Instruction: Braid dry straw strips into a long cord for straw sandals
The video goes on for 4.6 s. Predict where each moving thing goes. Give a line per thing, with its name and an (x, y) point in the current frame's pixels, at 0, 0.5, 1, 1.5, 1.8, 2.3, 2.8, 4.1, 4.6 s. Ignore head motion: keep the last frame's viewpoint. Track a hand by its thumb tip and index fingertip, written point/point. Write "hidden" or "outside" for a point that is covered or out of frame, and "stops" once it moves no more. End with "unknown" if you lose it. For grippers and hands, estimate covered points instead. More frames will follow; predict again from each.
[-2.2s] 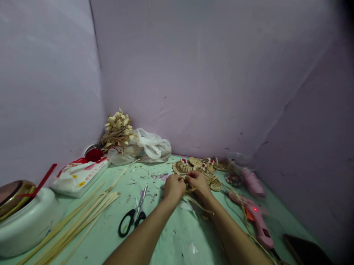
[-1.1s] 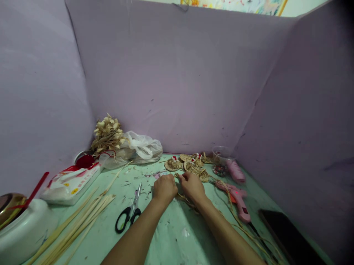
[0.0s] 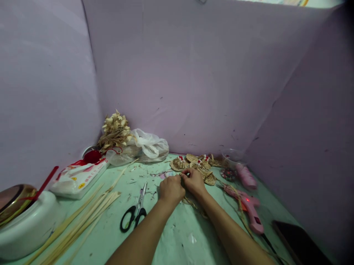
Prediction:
braided straw cord: (185, 193) (185, 191) (184, 195) (186, 195) (185, 193) (181, 178) (180, 182) (181, 190) (185, 191)
left hand: (178, 182)/(179, 182) (179, 183)/(182, 175) (179, 184)/(183, 174) (178, 184)/(178, 184) (180, 184)/(181, 185) (181, 180)/(180, 178) (182, 184)/(182, 180) unknown
right hand: (183, 174)/(182, 175) (183, 183)/(179, 182) (188, 191)/(185, 193) (193, 189)/(193, 191) (198, 185)/(196, 183) (184, 183)/(182, 177) (182, 183)/(181, 182) (183, 189)/(186, 187) (187, 191)/(185, 189)

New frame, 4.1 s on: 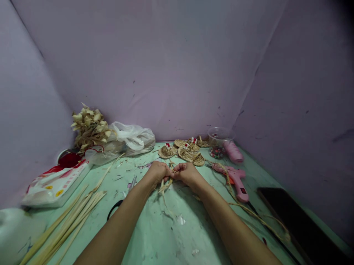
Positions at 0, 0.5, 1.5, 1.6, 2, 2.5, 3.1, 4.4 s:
braided straw cord: (169, 177) (174, 178) (172, 176) (172, 176) (169, 174) (170, 175) (177, 178) (170, 178)
right hand: (171, 176)/(174, 173) (176, 177)/(174, 175) (180, 166)/(178, 164) (179, 163)/(177, 160) (171, 173)/(171, 176) (172, 173)/(173, 176) (174, 176)/(173, 175) (171, 178)/(171, 181)

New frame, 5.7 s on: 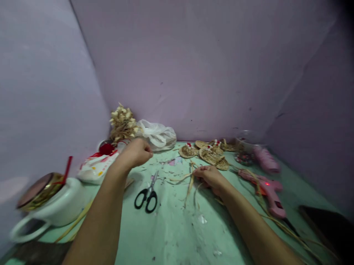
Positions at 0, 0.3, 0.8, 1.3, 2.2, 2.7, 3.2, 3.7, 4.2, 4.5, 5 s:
braided straw cord: (192, 177) (192, 177) (192, 177) (192, 176) (193, 177) (202, 181) (193, 178) stops
short dry straw strip: hidden hidden hidden (154, 164) (167, 201) (167, 201) (167, 201) (158, 198) (171, 193) (170, 193) (173, 192)
left hand: (150, 158)/(150, 160) (117, 170)/(117, 171) (123, 171)/(133, 163) (148, 164)/(148, 164) (180, 174)/(184, 175) (198, 184)/(202, 188) (173, 162)/(171, 165) (171, 193)/(172, 194) (188, 176)/(186, 179) (187, 176)/(188, 177) (191, 175)/(192, 177)

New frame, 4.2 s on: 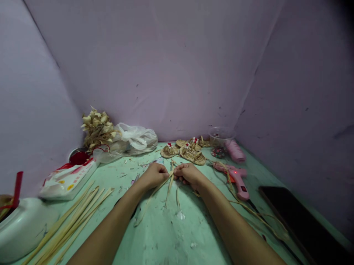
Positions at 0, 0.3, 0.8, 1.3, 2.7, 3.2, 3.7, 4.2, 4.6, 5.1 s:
short dry straw strip: (152, 195) (151, 196) (154, 194) (155, 199) (160, 201) (165, 201) (194, 197) (195, 197) (195, 196) (193, 200)
left hand: (168, 176)/(167, 179) (167, 176)/(169, 177) (171, 174)/(172, 177) (168, 174)/(170, 174) (168, 175)/(168, 177) (171, 174)/(171, 176) (173, 172)/(172, 172) (172, 174)/(171, 175) stops

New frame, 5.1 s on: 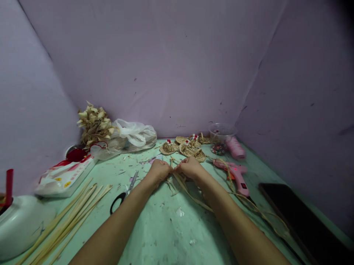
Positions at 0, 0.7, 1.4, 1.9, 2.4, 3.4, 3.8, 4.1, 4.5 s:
short dry straw strip: (192, 197) (182, 189) (187, 197) (185, 196) (183, 198) hidden hidden hidden hidden
left hand: (171, 172)/(168, 172) (170, 172)/(166, 172) (169, 173)/(169, 174) (166, 176)/(166, 178) (164, 164)/(165, 166) unknown
right hand: (177, 171)/(177, 171) (183, 187)/(188, 192) (171, 172)/(171, 172) (171, 172)/(172, 174) (173, 171)/(174, 173) (174, 175)/(172, 178) (177, 164)/(177, 167) (169, 172)/(169, 174) (171, 172)/(172, 175)

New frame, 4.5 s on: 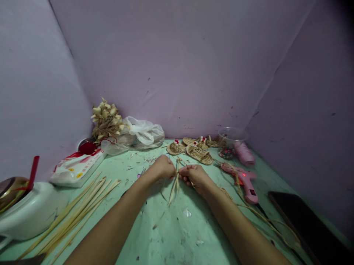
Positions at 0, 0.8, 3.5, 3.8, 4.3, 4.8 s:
long dry straw strip: hidden hidden (95, 217) (96, 224) (81, 214) (81, 214)
long dry straw strip: hidden hidden (76, 216) (76, 216) (70, 208) (175, 180)
left hand: (175, 175)/(175, 176) (180, 174)/(182, 176) unknown
right hand: (179, 172)/(180, 174) (182, 175)/(180, 175) (131, 162)/(136, 167) (115, 177)/(113, 177) (104, 174)/(104, 175) (205, 144)/(203, 138)

